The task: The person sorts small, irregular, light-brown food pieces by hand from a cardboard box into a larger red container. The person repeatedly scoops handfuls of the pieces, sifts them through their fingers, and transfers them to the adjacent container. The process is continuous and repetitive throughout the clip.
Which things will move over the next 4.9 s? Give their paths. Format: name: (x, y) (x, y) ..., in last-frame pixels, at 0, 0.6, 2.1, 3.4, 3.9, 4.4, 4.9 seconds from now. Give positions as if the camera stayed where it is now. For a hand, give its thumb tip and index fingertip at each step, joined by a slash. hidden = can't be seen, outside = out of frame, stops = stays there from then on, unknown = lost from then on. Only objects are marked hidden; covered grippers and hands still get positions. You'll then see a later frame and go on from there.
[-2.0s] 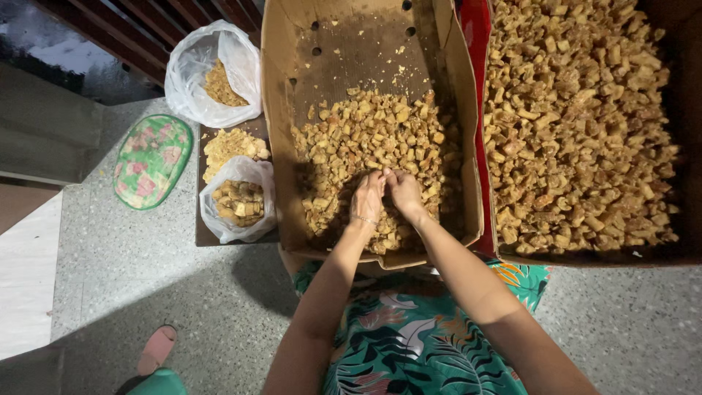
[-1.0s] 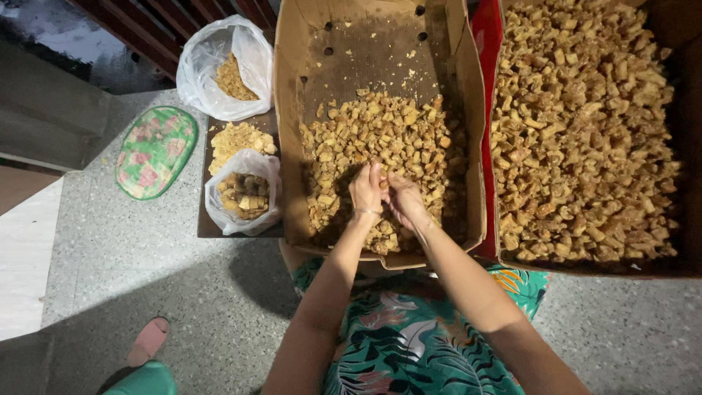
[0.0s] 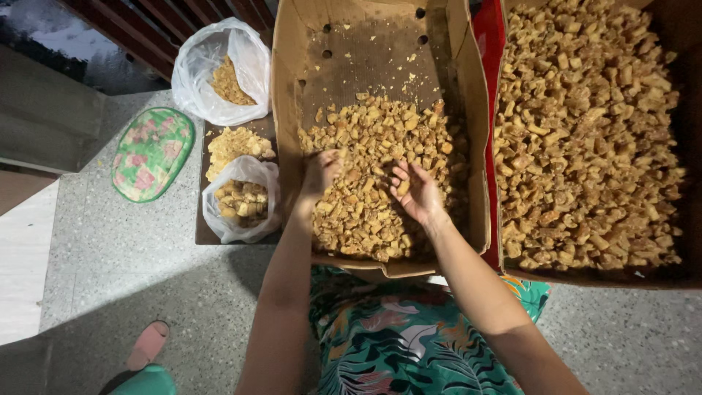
left hand: (343, 159)/(343, 149) (376, 170)/(383, 164) (388, 163)/(401, 160) (388, 201)/(378, 172) (383, 153)/(381, 150) (396, 136)/(399, 136) (397, 121)/(415, 127)
right hand: (415, 162)/(399, 164) (395, 171)/(384, 162) (416, 156)/(387, 161) (418, 167)/(413, 162) (423, 154)/(403, 153) (428, 155)/(393, 145) (427, 155)/(393, 151)

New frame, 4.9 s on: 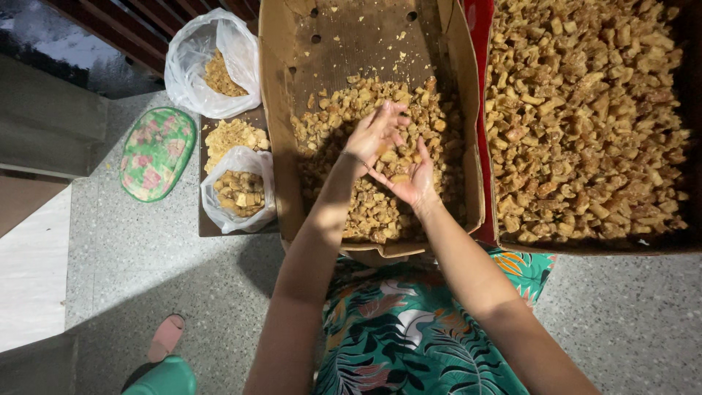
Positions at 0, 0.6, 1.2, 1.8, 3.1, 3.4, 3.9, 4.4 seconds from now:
handful of light-brown food pieces: (397, 162) (428, 152) hidden hidden hidden hidden hidden hidden
handful of light-brown food pieces: hidden hidden hidden (370, 165) (393, 167) (399, 163) (406, 158) (470, 119)
left hand: (386, 105)/(406, 110) (340, 128)/(341, 122) (421, 168)/(401, 126) (376, 156)/(372, 146) (390, 140)/(389, 139) (375, 132)/(393, 137) (390, 145)/(397, 125) (368, 149)/(365, 134)
right hand: (421, 138)/(387, 136) (439, 125)/(431, 131) (533, 105)/(538, 95) (412, 143)/(397, 146) (399, 147)/(386, 145) (411, 141)/(391, 139) (422, 139)/(399, 134) (489, 97)/(479, 104)

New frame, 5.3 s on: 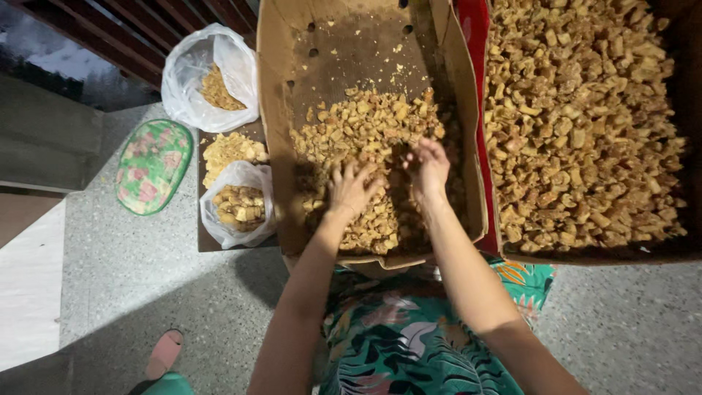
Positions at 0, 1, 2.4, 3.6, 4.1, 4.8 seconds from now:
handful of light-brown food pieces: hidden (400, 168) (404, 167) (410, 163) (554, 105) hidden
left hand: (383, 181)/(375, 164) (396, 163)/(400, 156) (397, 157)/(391, 152) (381, 143)/(389, 132) (366, 223)/(332, 179) (383, 216)/(382, 189)
right hand: (420, 148)/(422, 141) (422, 148)/(408, 146) (420, 147)/(394, 137) (429, 145)/(404, 140) (579, 74)/(563, 79) (390, 195)/(385, 162)

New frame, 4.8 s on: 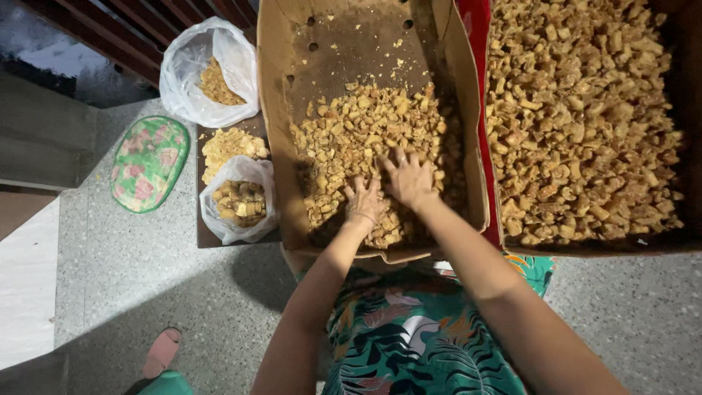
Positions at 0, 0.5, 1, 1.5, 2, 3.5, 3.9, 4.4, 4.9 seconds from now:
handful of light-brown food pieces: hidden (365, 169) (398, 149) (399, 160) (404, 156) (408, 161) (451, 137) hidden hidden
left hand: (381, 210)/(380, 183) (356, 167)/(350, 153) (381, 141)/(385, 130) (394, 147)/(388, 130) (393, 145)/(396, 125) (383, 142)/(391, 129) (353, 152)/(351, 139) (399, 158)/(370, 119) (396, 181)/(378, 156)
right hand: (389, 188)/(382, 155) (397, 155)/(392, 143) (424, 140)/(403, 130) (411, 141)/(395, 139) (435, 134)/(396, 131) (434, 135)/(400, 132) (476, 109)/(458, 109) (588, 75)/(615, 53) (399, 166)/(402, 128)

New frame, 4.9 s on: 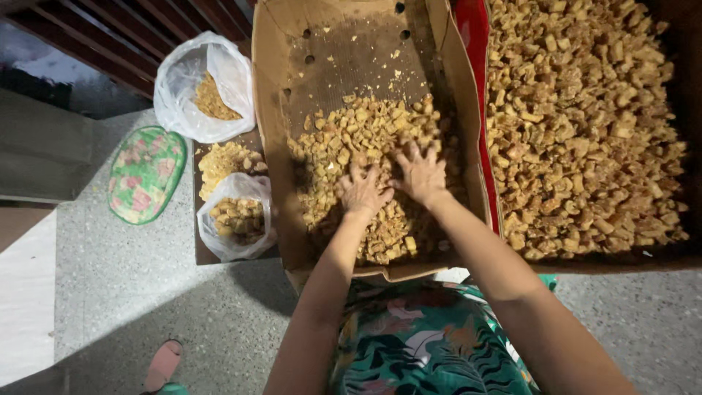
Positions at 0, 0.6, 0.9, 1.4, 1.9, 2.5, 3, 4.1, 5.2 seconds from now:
handful of light-brown food pieces: hidden hidden (409, 165) (402, 179) (396, 179) (396, 180) (386, 188) (409, 176) hidden
left hand: (393, 194)/(375, 169) (375, 191)/(375, 186) (360, 147)/(368, 149) (406, 140)/(403, 155) (375, 127)/(389, 128) (375, 164)/(382, 162) (382, 158)/(379, 154) (390, 186)/(392, 175) (366, 231)/(340, 180)
right hand: (396, 180)/(399, 142) (401, 173)/(400, 164) (430, 146)/(407, 141) (426, 154)/(389, 151) (419, 158)/(389, 148) (416, 158)/(391, 154) (393, 169)/(380, 162) (427, 155)/(400, 144) (479, 182)/(474, 160)

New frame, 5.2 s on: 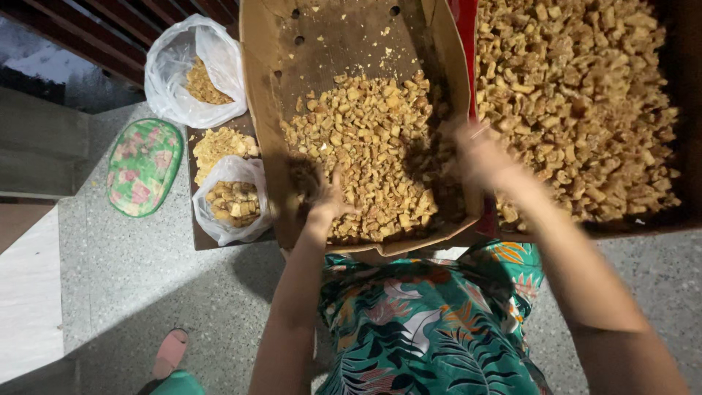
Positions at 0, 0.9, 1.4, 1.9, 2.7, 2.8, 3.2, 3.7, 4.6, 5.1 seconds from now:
left hand: (360, 213)/(334, 164) (375, 244)/(356, 209) (354, 171)/(349, 148) (376, 189)/(355, 139) (376, 137)/(383, 126) (393, 138)/(400, 129) (373, 132)/(378, 121) (378, 183)/(366, 165) (388, 145)/(388, 135) (389, 140)/(389, 127)
right hand: (470, 159)/(465, 137) (413, 234)/(395, 195) (394, 165)/(390, 147) (387, 174)/(366, 144) (421, 131)/(388, 125) (420, 134)/(384, 130) (422, 133)/(392, 126) (428, 130)/(397, 129) (401, 137)/(389, 137) (428, 130)/(400, 124)

